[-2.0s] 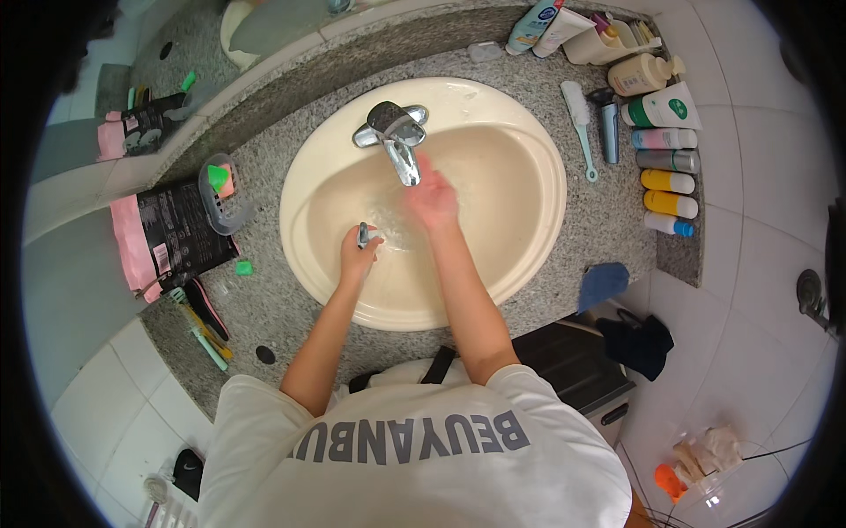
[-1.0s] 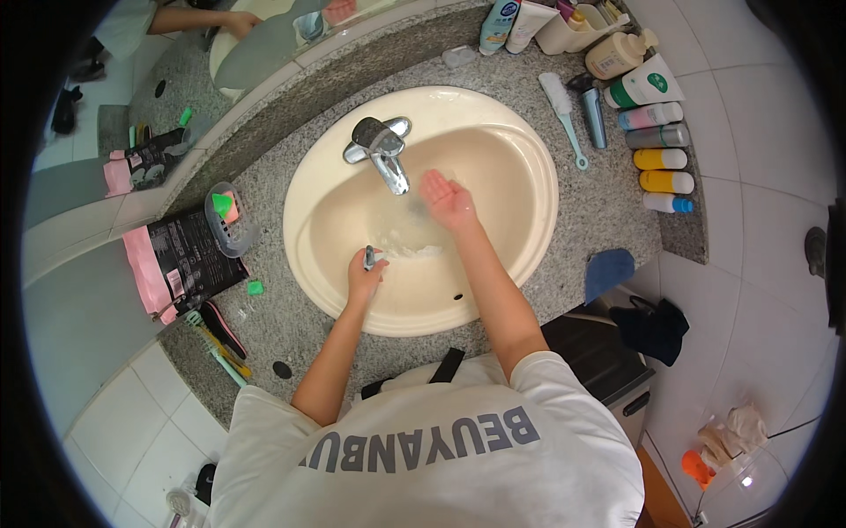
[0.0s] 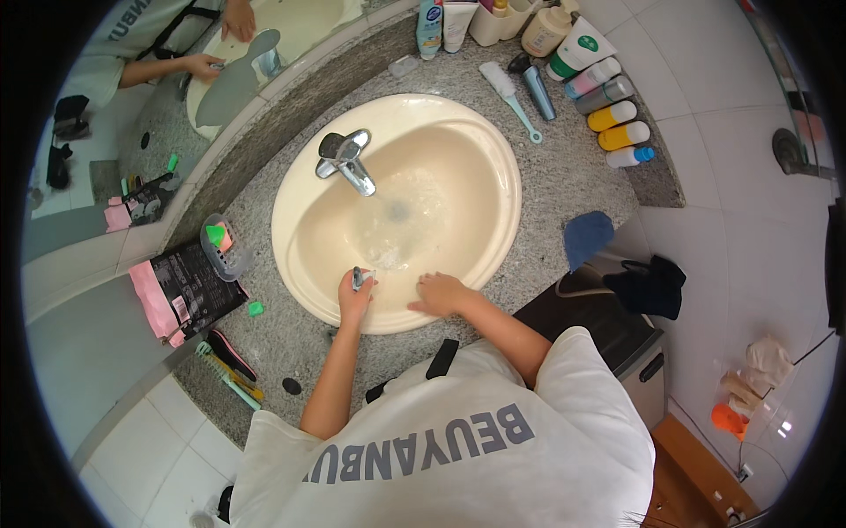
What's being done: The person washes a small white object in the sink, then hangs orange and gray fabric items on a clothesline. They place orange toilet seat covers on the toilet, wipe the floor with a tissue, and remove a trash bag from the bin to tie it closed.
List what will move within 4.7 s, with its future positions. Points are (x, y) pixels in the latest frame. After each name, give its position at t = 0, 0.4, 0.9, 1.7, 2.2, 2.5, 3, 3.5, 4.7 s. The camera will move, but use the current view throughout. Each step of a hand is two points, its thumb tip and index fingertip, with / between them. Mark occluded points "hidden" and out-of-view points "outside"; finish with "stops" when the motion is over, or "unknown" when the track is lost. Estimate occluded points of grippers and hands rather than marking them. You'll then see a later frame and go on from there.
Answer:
white and gray sock: (360, 279) (362, 279) (357, 284) (362, 281) (400, 200) (415, 207) (406, 214) (391, 223) (388, 227)
left hand: (370, 278)/(367, 273) (371, 279)/(369, 273) (357, 271)/(361, 271) (362, 269)/(365, 267) (380, 217)/(371, 209) (397, 193)/(393, 195) (379, 199)/(381, 199) (371, 238)/(374, 238) (349, 212)/(359, 211)
right hand: (417, 302)/(428, 276) (459, 269)/(485, 237) (377, 192)/(356, 193) (433, 273)/(442, 248) (400, 212)/(403, 192) (396, 232)/(396, 220) (402, 226)/(402, 216) (388, 240)/(384, 226) (400, 219)/(398, 208)

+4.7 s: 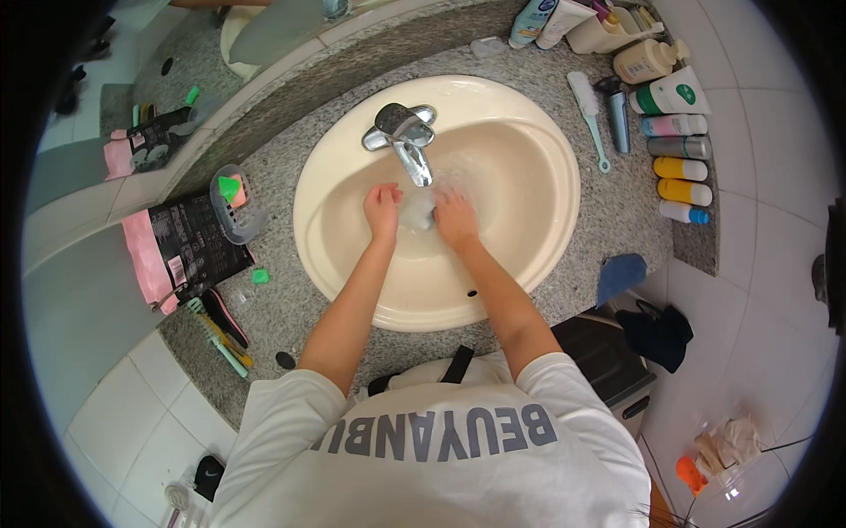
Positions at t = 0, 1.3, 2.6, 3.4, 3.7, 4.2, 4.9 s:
white and gray sock: (423, 211) (430, 208) (419, 216) (442, 188) (440, 184) (405, 198) (360, 208)
left hand: (386, 186)/(396, 187) (389, 251)/(396, 247) (393, 270)/(401, 265) (408, 203)/(417, 202) (427, 162)/(442, 159) (390, 175)/(408, 175) (367, 175)/(361, 182)
right hand: (438, 206)/(438, 193) (458, 174)/(451, 166) (442, 202)/(469, 179) (443, 192)/(452, 173) (475, 182)/(469, 159) (444, 156)/(419, 127) (516, 262)/(505, 241)

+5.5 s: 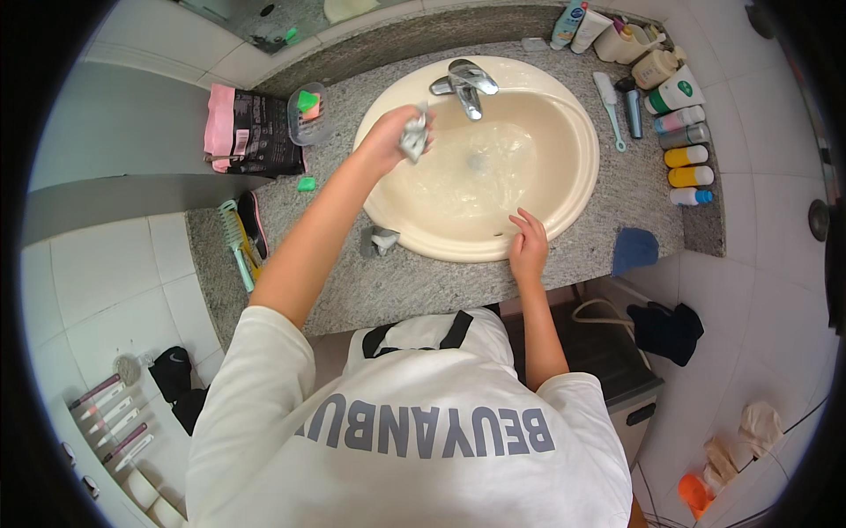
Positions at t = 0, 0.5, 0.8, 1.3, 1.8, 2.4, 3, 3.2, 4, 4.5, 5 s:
white and gray sock: (415, 135) (363, 258) (344, 258) (346, 256) (348, 258) (399, 210) (476, 168) (473, 169) (464, 171) (471, 165) (455, 155)
white and gray sock: (381, 242) hidden hidden hidden hidden (409, 223) hidden hidden hidden hidden hidden
blue cloth: (634, 249) (634, 249) (642, 245) (529, 201) (450, 241) (615, 242) stops
left hand: (419, 119)/(429, 120) (364, 262)/(357, 246) (349, 264)/(335, 251) (352, 261)/(337, 250) (352, 262)/(337, 249) (393, 194)/(407, 194) (426, 206)/(427, 203) (430, 205)/(433, 204) (427, 215)/(430, 212) (433, 196)/(427, 192) (456, 137)/(481, 148)
right hand: (523, 235)/(514, 219) (574, 222)/(578, 206) (626, 243)/(641, 241) (541, 194)/(541, 191) (464, 253)/(443, 240) (489, 204)/(503, 174) (461, 188)/(467, 166) (459, 191)/(461, 180) (470, 178)/(475, 164) (469, 173)/(478, 158) (451, 162)/(458, 146)

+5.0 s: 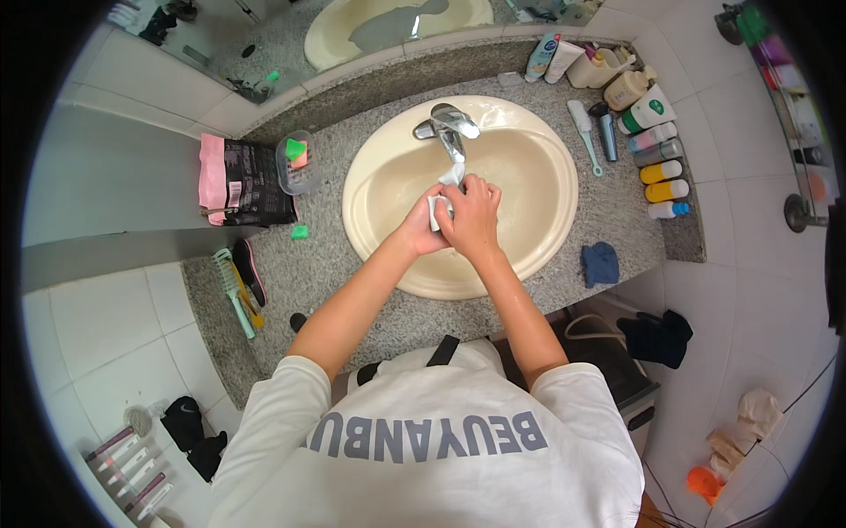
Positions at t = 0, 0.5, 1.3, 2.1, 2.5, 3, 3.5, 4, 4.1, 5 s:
white and gray sock: (443, 199) (437, 198) hidden (437, 175) (460, 185) (475, 229) (445, 227) (440, 198) (445, 193) (432, 267)
left hand: (442, 182)/(467, 189) (430, 157)/(449, 175) (433, 121)/(457, 131) (434, 130)/(419, 153) (458, 149)/(464, 165) (416, 207)/(458, 229) (432, 195)/(457, 207) (417, 165)/(429, 182) (422, 156)/(427, 184) (448, 228)/(452, 240)
right hand: (440, 207)/(446, 192) (452, 177)/(457, 151) (405, 143)/(418, 164) (521, 229)/(558, 200) (492, 226)/(525, 191) (461, 226)/(456, 216) (437, 228)/(435, 210) (498, 258)/(514, 225) (507, 263)/(519, 234) (472, 312)/(480, 294)

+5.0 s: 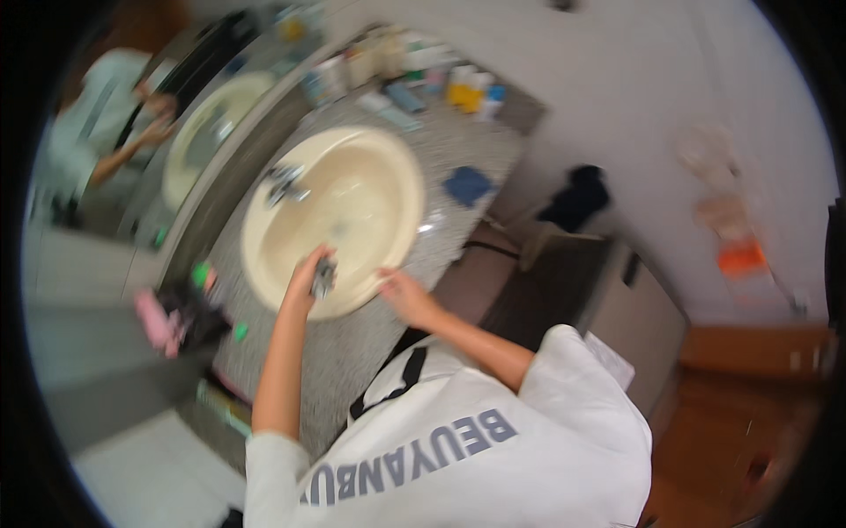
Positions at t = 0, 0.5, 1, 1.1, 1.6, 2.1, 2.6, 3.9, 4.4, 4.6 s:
white and gray sock: (321, 276) (293, 293) (283, 313) (285, 321) (304, 345) stops
orange insole: (740, 257) (740, 257) (740, 257) (736, 243) (740, 249) (771, 271) (769, 277) (790, 295) (756, 351) (690, 353)
left hand: (320, 246)/(333, 254) (275, 271)/(285, 270) (291, 307)/(266, 306) (289, 315)/(260, 316) (252, 330)/(229, 341) (461, 253)/(467, 235) (719, 300)/(730, 296) (711, 289)/(724, 284) (723, 299)/(722, 312) (672, 298)/(676, 308)
right hand: (383, 290)/(381, 274) (610, 253)/(613, 243) (711, 259)/(714, 264) (712, 251)/(717, 260) (721, 249)/(722, 247) (780, 280)/(783, 266) (772, 284)/(771, 278) (797, 301)/(797, 292) (758, 380)/(750, 375) (687, 386)/(678, 385)

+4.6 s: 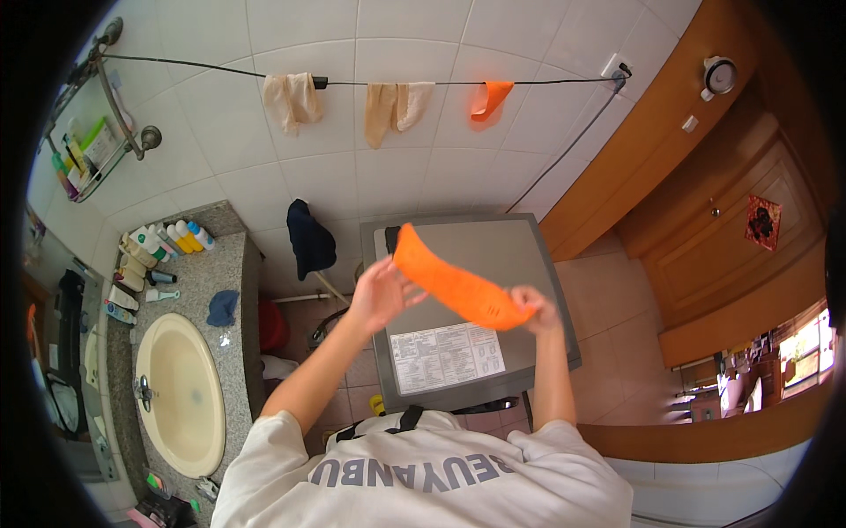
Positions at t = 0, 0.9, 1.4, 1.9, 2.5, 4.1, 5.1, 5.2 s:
orange insole: (459, 286) (448, 343) stops
orange insole: (489, 102) (487, 102) (479, 105) (459, 110) (453, 125) (481, 150) (470, 132) (479, 120)
left hand: (390, 256)/(419, 254) (398, 318)/(390, 297) (410, 316)/(405, 298) (432, 240)/(432, 227) (437, 196)/(439, 182) (487, 204)/(483, 202) (406, 116)/(408, 114) (404, 117)/(406, 115)
right hand: (529, 306)/(523, 310) (481, 120)/(490, 114) (482, 121)/(481, 115) (475, 121)/(481, 118) (456, 146)/(455, 142) (484, 170)/(490, 162) (489, 126)/(513, 110) (510, 107)/(531, 91)

